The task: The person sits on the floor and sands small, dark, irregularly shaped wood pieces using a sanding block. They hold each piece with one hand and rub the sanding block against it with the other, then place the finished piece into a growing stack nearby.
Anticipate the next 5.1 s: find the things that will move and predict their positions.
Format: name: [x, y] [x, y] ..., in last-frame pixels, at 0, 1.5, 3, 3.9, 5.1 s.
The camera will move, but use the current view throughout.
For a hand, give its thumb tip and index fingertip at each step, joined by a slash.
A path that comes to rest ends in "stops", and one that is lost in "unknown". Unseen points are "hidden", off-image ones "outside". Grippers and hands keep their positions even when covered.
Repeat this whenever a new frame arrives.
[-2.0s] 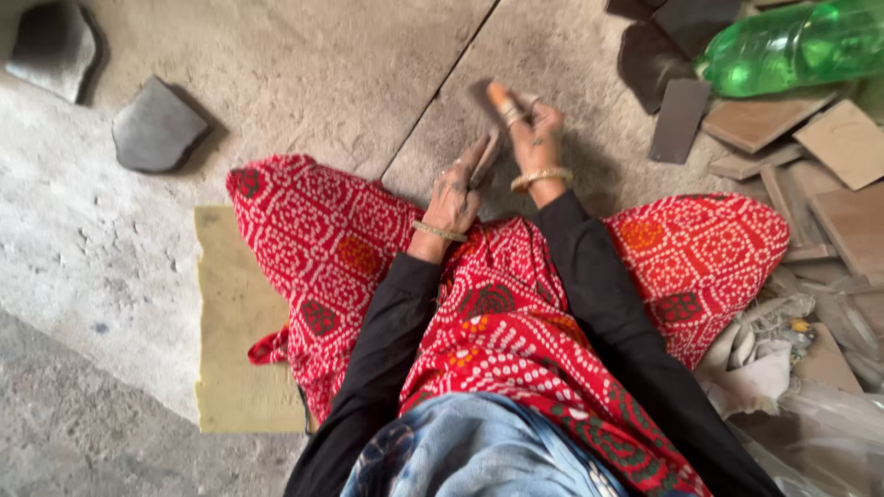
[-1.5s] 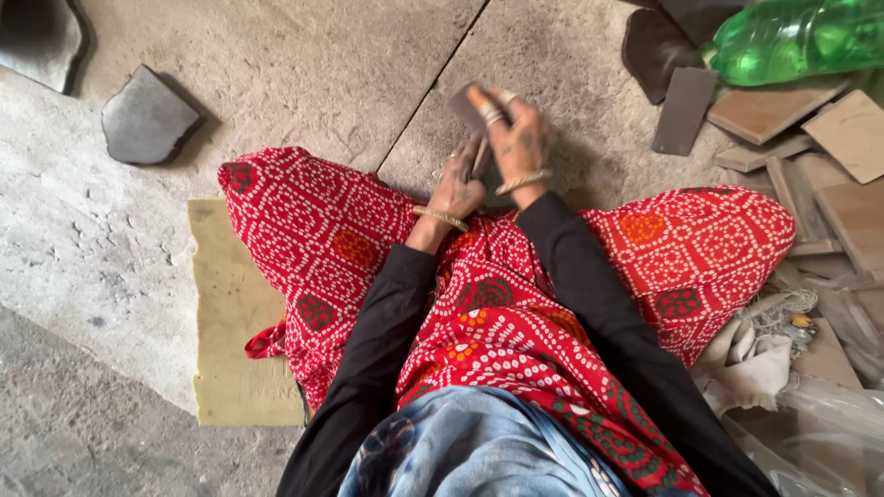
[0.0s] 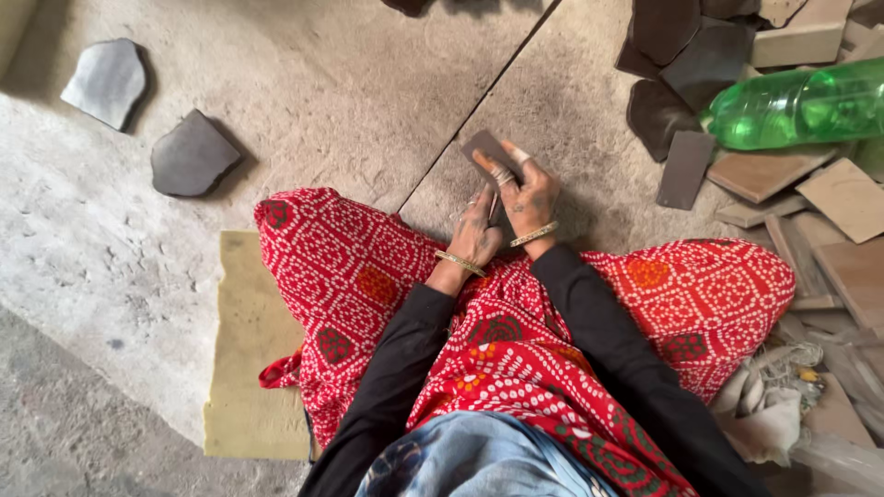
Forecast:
rectangular sanding block: [488, 152] [494, 152] [498, 187] [521, 171] hidden
dark arch-shaped wood piece: [495, 207] [498, 202] [488, 211] [498, 189] [447, 166]
left hand: [491, 228]/[492, 175] [490, 224]/[494, 171] [491, 211]/[506, 193] [498, 207]/[508, 160] [414, 147]/[471, 136]
right hand: [498, 151]/[509, 138] [510, 143]/[517, 130] [529, 212]/[515, 180] [532, 196]/[521, 161] [456, 190]/[473, 146]

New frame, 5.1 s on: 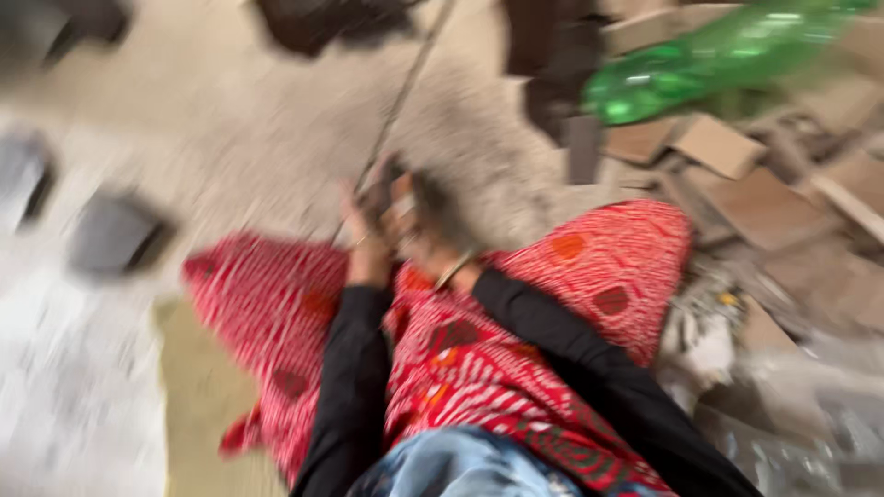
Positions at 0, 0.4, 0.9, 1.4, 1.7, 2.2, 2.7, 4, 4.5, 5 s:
dark arch-shaped wood piece: [377, 193] [389, 188] [389, 179] [400, 156] [387, 169] [391, 165] [393, 174] [375, 182] [367, 168] [257, 158]
left hand: [341, 183]/[394, 162] [334, 171]/[386, 156] [349, 177]/[375, 150] [360, 172]/[402, 153] [347, 171]/[393, 139] [338, 172]/[391, 145] [323, 166]/[379, 122] [323, 179]/[368, 116] [327, 162]/[326, 112] [167, 309]/[153, 286]
right hand: [391, 213]/[398, 170] [357, 225]/[361, 178] [354, 235]/[348, 188] [381, 217]/[387, 159] [387, 199]/[388, 141] [384, 207]/[380, 147] [383, 259]/[369, 192] [464, 118]/[442, 103] [372, 190]/[370, 148] [278, 202]/[255, 111]

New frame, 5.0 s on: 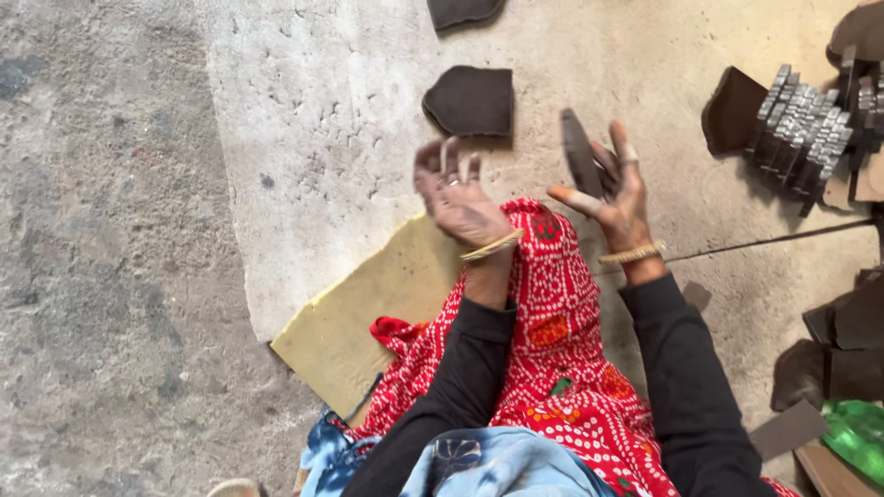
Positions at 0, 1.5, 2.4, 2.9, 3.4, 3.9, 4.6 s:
rectangular sanding block: [695, 297] [666, 291] [631, 284] [607, 291] [594, 274] [580, 266] [581, 279]
dark arch-shaped wood piece: [581, 155] [451, 89] stops
dark brown wood piece: [875, 316] [875, 316] [875, 316] [875, 316] [849, 299] [845, 275] [751, 280]
left hand: [419, 176]/[425, 148] [423, 107]/[428, 101] [592, 226]/[599, 218] [692, 240]/[697, 230] [791, 282]/[763, 233] [742, 247]/[726, 218] [864, 177]/[800, 178]
right hand: [557, 197]/[619, 125] [587, 303]/[629, 284] [576, 297]/[611, 257] [543, 267]/[579, 249] [536, 281]/[566, 261] [510, 277]/[536, 259] [515, 283]/[534, 263]

